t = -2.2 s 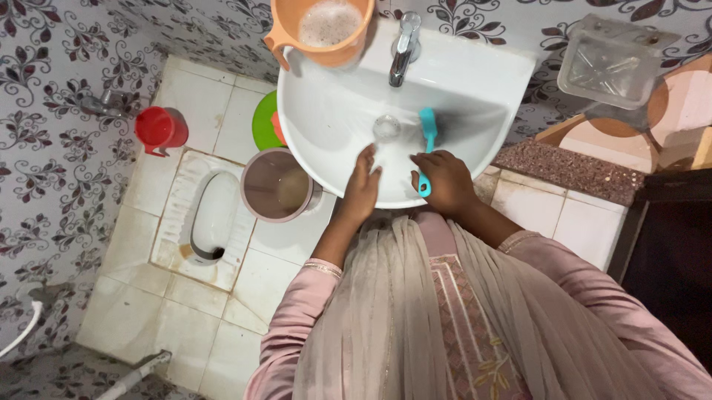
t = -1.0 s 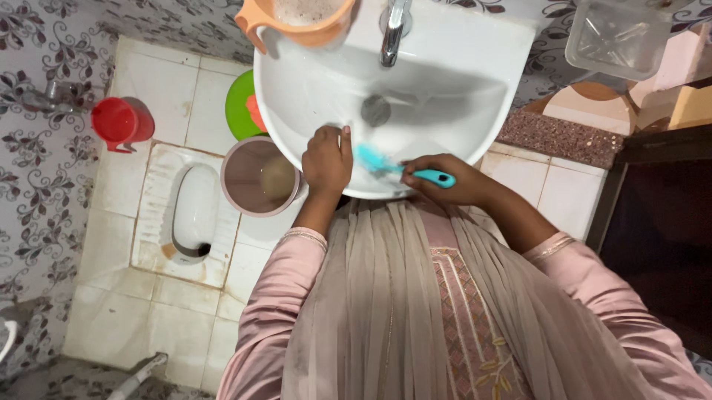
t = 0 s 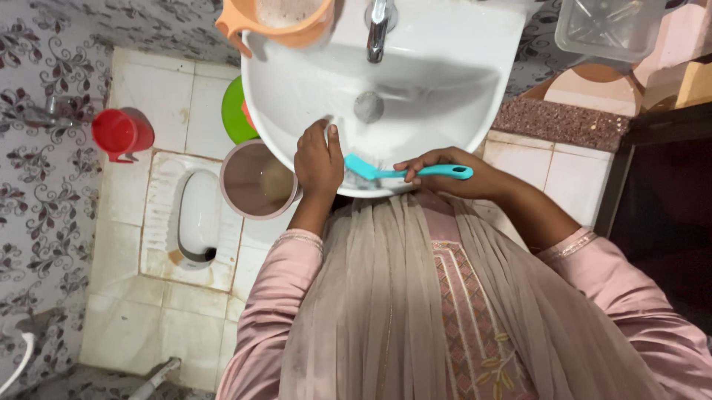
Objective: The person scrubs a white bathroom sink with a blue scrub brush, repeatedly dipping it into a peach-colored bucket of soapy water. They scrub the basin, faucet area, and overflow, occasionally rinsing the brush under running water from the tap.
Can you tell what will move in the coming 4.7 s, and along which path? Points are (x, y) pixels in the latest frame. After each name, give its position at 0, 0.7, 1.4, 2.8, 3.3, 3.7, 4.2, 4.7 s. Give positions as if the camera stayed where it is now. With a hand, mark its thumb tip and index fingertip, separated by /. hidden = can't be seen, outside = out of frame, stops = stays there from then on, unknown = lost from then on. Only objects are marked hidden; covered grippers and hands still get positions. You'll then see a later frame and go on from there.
turquoise scrub brush: (406, 172) (408, 176) (454, 148) (438, 132) (393, 154) (397, 130) (380, 136) (340, 127)
left hand: (333, 128)/(326, 122) (334, 131)/(329, 128) (338, 129)/(334, 129) (343, 131)/(341, 133) (354, 141)/(346, 130) (408, 148)/(409, 124) (388, 150)/(383, 141) (353, 147)/(344, 139)
right hand: (418, 184)/(408, 182) (406, 197)/(401, 181) (448, 186)/(450, 175) (430, 171)/(426, 158) (398, 174)/(397, 169) (410, 145)/(411, 108) (404, 149)/(399, 138) (398, 143)/(396, 137)

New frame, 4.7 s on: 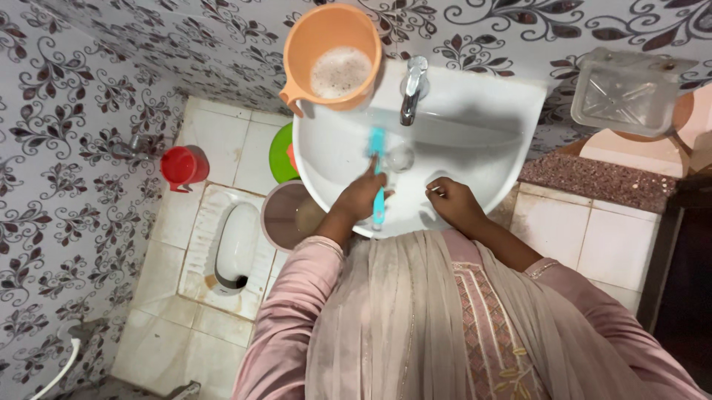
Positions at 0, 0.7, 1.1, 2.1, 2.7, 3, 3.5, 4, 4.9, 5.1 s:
turquoise scrub brush: (378, 177) (340, 172) (337, 170) (380, 220) (393, 212) (380, 183) (431, 187) (445, 188) (435, 206) (431, 202)
left hand: (388, 195)/(381, 187) (346, 187)/(346, 172) (344, 180)/(346, 168) (374, 231)/(375, 224) (390, 221)/(391, 214) (389, 194)/(388, 188) (433, 207)/(431, 182) (405, 179)/(393, 155) (402, 192)/(399, 171) (405, 193)/(404, 174)
right hand: (430, 195)/(429, 190) (429, 190)/(430, 187) (426, 200)/(426, 194) (421, 210)/(428, 193) (433, 215)/(432, 199) (431, 222)/(433, 192) (415, 207)/(422, 180) (451, 202)/(449, 190) (440, 213)/(436, 203) (434, 210)/(430, 200)

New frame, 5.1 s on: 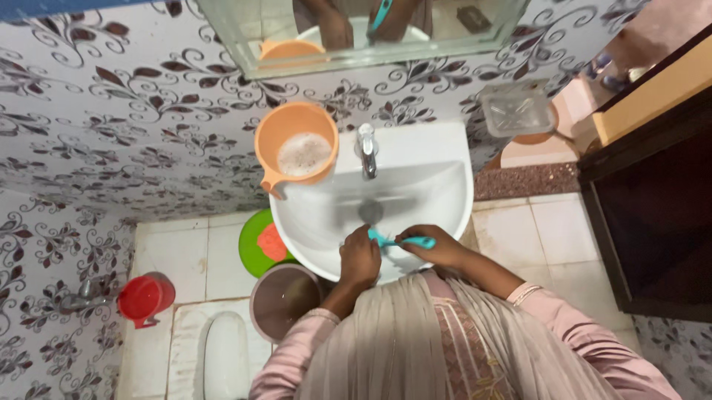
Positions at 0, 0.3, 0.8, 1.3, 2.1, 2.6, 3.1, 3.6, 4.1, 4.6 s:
turquoise scrub brush: (399, 241) (398, 246) (413, 236) (410, 241) (398, 239) (410, 224) (412, 219) (402, 223) (397, 243) (413, 220)
left hand: (374, 242)/(367, 225) (374, 240)/(367, 226) (375, 237)/(350, 221) (369, 240)/(344, 227) (371, 233)/(357, 224) (373, 224)/(351, 215) (377, 232)/(357, 222) (381, 233)/(365, 225) (376, 227)/(360, 218) (383, 229)/(360, 224)
right hand: (405, 247)/(398, 240) (398, 249)/(392, 243) (419, 251)/(413, 244) (422, 251)/(414, 242) (406, 244)/(401, 236) (414, 241)/(411, 231) (412, 239)/(410, 228) (407, 235)/(403, 225) (405, 256)/(400, 247) (414, 240)/(410, 226)

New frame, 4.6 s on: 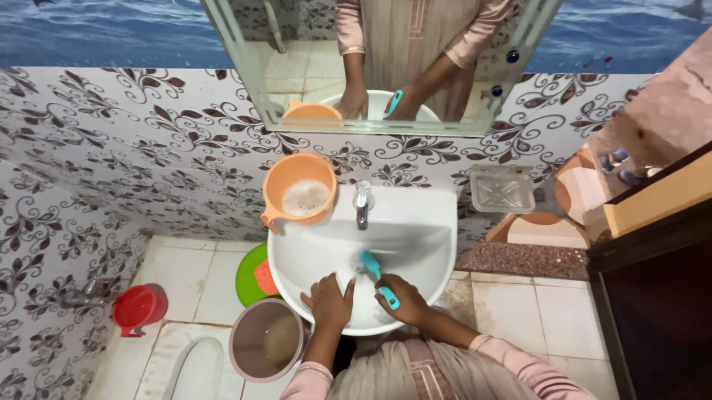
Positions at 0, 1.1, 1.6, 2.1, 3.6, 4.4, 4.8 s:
turquoise scrub brush: (379, 280) (350, 297) (354, 293) (355, 298) (383, 284) (373, 288) (371, 296)
left hand: (352, 284)/(334, 276) (362, 304)/(357, 301) (369, 301)/(362, 298) (371, 305)/(361, 305) (380, 303)/(368, 280) (363, 297)/(353, 279) (346, 292)/(333, 276)
right hand: (376, 299)/(376, 285) (456, 341)/(419, 289) outside outside (383, 297)/(380, 275) (377, 296)/(373, 285) (377, 309)/(372, 298)

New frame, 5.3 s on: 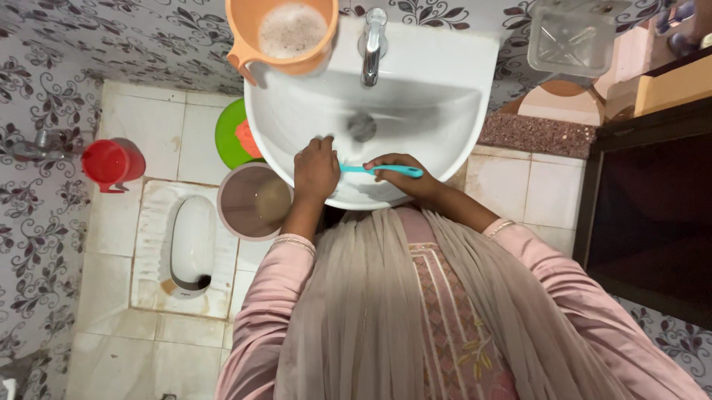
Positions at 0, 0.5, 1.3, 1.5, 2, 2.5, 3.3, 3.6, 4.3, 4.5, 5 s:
turquoise scrub brush: (375, 169) (383, 167) (408, 157) (409, 164) (430, 146) (371, 114) (419, 106) (485, 111) (415, 149) (401, 164) (421, 150)
peach plastic bucket with handle: (284, 26) (284, 26) (284, 26) (284, 26) (290, 33) (325, 80) (326, 98) (286, 96) (307, 97) (388, 81) (643, 21)
left hand: (335, 153)/(332, 137) (334, 149)/(329, 124) (314, 139)/(308, 118) (312, 137)/(307, 123) (287, 63)/(280, 66) (311, 119)/(311, 106) (314, 141)/(297, 114) (290, 137)/(272, 120) (294, 141)/(289, 119) (345, 122)/(348, 96) (591, 57)/(577, 59)
right hand: (380, 175)/(372, 168) (396, 171)/(386, 166) (408, 176)/(403, 171) (412, 183)/(407, 175) (438, 165)/(430, 149) (383, 153)/(371, 139) (465, 111)/(460, 108) (503, 119)/(498, 115) (410, 167)/(411, 154) (404, 173)/(400, 164) (427, 173)/(425, 159)

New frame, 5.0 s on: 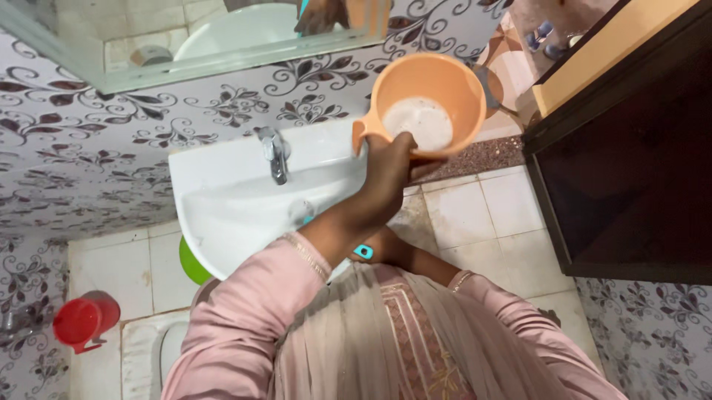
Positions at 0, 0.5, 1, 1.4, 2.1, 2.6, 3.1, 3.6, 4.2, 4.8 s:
turquoise scrub brush: (337, 234) (357, 250) (363, 252) (364, 254) (366, 255) (344, 247) (327, 242) (333, 242) (340, 240) (341, 242)
peach plastic bucket with handle: (427, 107) (458, 77) (468, 82) (459, 81) (454, 98) (321, 167) (181, 174) (300, 164) (346, 137) (346, 134)
left hand: (409, 139)/(407, 138) (438, 96)/(411, 97) (447, 100)/(412, 110) (449, 104)/(419, 101) (441, 131)/(431, 128) (288, 212)/(296, 188) (163, 206)/(172, 198) (266, 195)/(277, 184) (323, 161)/(309, 146) (328, 161)/(310, 157)
right hand: (349, 252)/(344, 241) (360, 257)/(359, 250) (352, 254)/(347, 239) (352, 257)/(345, 238) (354, 253)/(348, 239) (350, 257)/(341, 245) (335, 255)/(328, 243) (342, 255)/(334, 244) stops

